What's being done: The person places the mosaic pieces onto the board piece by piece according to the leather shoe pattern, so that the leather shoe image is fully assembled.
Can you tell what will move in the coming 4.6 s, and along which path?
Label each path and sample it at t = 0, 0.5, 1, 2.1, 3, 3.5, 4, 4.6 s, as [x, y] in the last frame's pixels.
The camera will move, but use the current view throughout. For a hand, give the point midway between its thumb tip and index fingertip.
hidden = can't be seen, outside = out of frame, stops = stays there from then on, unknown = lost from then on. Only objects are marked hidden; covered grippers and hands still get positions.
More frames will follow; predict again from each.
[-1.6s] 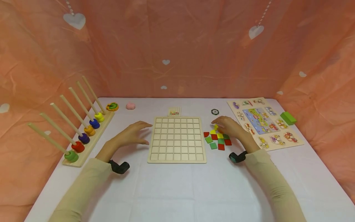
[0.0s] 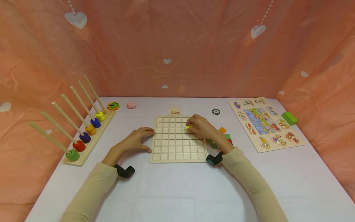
yellow quarter-circle tile: [189, 127] [166, 134] stops
yellow quarter-circle tile: [213, 132] [213, 132] [213, 132] hidden [213, 131] [204, 125] [182, 132] [179, 136]
right hand: [185, 128] [162, 136] [160, 137] [179, 128] [211, 131] [201, 126] [179, 132] [175, 134]

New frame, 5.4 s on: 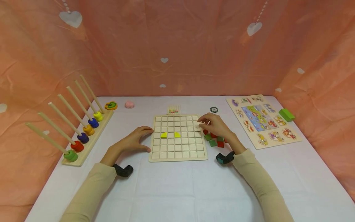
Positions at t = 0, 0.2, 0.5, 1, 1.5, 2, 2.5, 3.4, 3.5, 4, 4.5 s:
orange square tile: [220, 128] [220, 128] [220, 128] [220, 128] [213, 126] [181, 130] [164, 141] stops
right hand: [197, 124] [207, 124] [216, 123] [217, 127] [211, 127] [178, 131] [162, 142] [161, 142] [166, 138] [195, 127] [213, 131]

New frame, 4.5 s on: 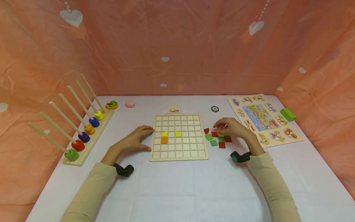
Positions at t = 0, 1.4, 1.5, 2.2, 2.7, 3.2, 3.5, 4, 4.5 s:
yellow square tile: [221, 134] [190, 130] [185, 133] [171, 140] stops
right hand: [213, 130] [188, 129] [183, 131] [169, 138] [169, 139] [190, 128] [203, 130] [211, 141] [210, 142]

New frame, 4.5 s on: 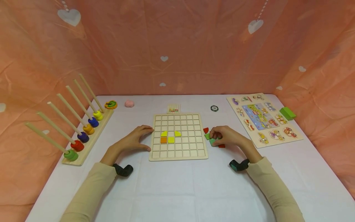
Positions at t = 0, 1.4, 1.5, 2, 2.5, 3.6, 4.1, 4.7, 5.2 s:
green square tile: [212, 142] [164, 147] stops
red square tile: [213, 133] [213, 133] [213, 133] [213, 133] hidden [210, 129] [184, 138] [171, 146] [171, 147]
right hand: [210, 142] [161, 145] [161, 145] [165, 140] [195, 129] [207, 131] [180, 139] [168, 148] [169, 148]

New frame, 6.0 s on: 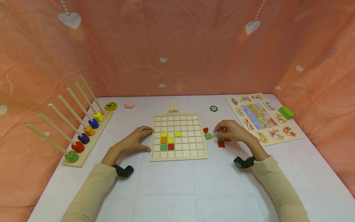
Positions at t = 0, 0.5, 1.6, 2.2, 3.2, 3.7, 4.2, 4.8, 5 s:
red square tile: [227, 139] [227, 138] [227, 138] [198, 134] [177, 147] stops
light green square tile: [208, 136] [208, 136] [208, 136] [208, 136] [208, 136] [208, 136] [208, 136] [206, 136] [197, 139]
right hand: [213, 135] [225, 141] [225, 139] [195, 136] [177, 149] [196, 136] [206, 137] [202, 138] [193, 141]

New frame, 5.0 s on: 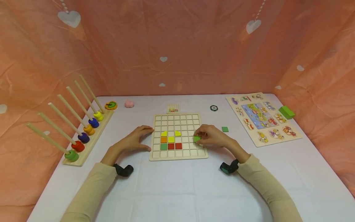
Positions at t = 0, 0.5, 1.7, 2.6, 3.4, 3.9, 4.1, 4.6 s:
light green square tile: [197, 139] [187, 145] stops
green square tile: [225, 129] [225, 129] hidden [223, 128] [194, 144] stops
right hand: [193, 140] [183, 147] [212, 128] [219, 129] [191, 144] [190, 147] [191, 145] [213, 137]

